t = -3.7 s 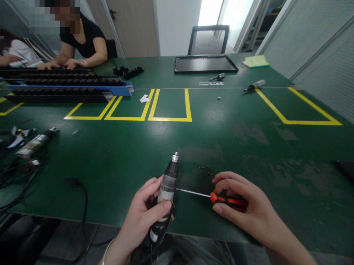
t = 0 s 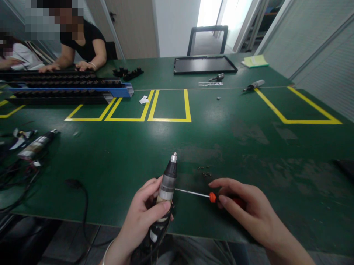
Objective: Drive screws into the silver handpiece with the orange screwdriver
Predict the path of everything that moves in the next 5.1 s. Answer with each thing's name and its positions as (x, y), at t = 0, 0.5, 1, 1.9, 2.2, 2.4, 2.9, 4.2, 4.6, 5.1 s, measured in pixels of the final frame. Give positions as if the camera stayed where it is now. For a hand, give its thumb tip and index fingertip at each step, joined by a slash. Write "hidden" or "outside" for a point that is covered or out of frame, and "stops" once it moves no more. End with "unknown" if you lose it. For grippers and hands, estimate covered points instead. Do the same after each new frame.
right hand: (219, 194)/(209, 188) (219, 199)/(209, 184) (221, 200)/(212, 186) (218, 195)/(207, 183) (219, 199)/(210, 187) (217, 201)/(206, 185) (219, 201)/(208, 183) (220, 193)/(213, 181) (217, 199)/(210, 180) (220, 198)/(212, 183)

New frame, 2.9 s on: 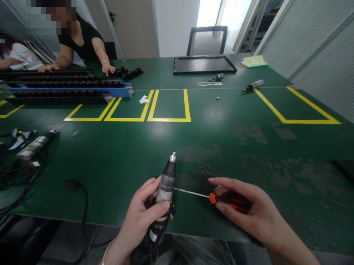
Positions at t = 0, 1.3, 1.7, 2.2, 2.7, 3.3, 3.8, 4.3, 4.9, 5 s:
right hand: (218, 200)/(207, 183) (219, 192)/(212, 181) (216, 198)/(209, 179) (219, 198)/(211, 183) (216, 193)/(210, 185) (215, 198)/(210, 191) (217, 192)/(209, 186) (216, 196)/(209, 184) (216, 196)/(212, 183) (218, 190)/(208, 181)

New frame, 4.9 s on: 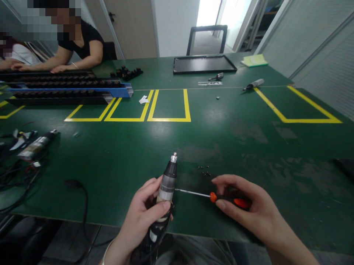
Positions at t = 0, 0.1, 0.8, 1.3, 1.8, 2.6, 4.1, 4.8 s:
right hand: (216, 196)/(212, 183) (218, 190)/(209, 180) (219, 194)/(209, 183) (220, 198)/(212, 185) (218, 199)/(213, 188) (216, 198)/(205, 185) (215, 200)/(207, 188) (216, 203)/(211, 191)

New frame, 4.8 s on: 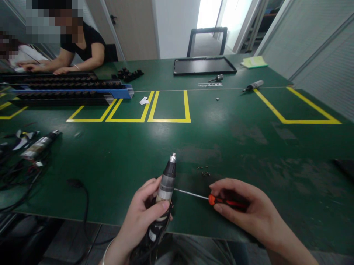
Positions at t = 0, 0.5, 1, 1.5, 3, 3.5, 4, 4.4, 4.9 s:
right hand: (214, 202)/(210, 191) (214, 193)/(205, 185) (216, 190)/(206, 184) (215, 196)/(209, 179) (216, 194)/(209, 186) (216, 200)/(209, 189) (215, 195)/(208, 184) (216, 195)/(209, 183) (216, 198)/(212, 185)

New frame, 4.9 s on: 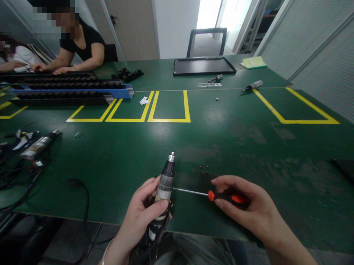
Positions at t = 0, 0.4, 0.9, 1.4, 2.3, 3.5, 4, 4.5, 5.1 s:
right hand: (216, 197)/(211, 184) (214, 188)/(212, 200) (211, 197)/(213, 194) (212, 194)/(216, 194) (214, 191)/(213, 202) (215, 193)/(209, 188) (216, 189)/(206, 182) (218, 194)/(210, 184) (216, 195)/(207, 183)

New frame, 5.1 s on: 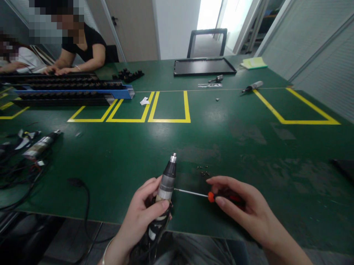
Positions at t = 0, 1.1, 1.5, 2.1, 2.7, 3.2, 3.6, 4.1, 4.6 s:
right hand: (215, 195)/(207, 183) (215, 198)/(209, 186) (216, 191)/(205, 181) (217, 193)/(207, 183) (215, 194)/(204, 186) (215, 201)/(207, 181) (215, 197)/(209, 181) (214, 191)/(207, 178) (217, 187)/(206, 175)

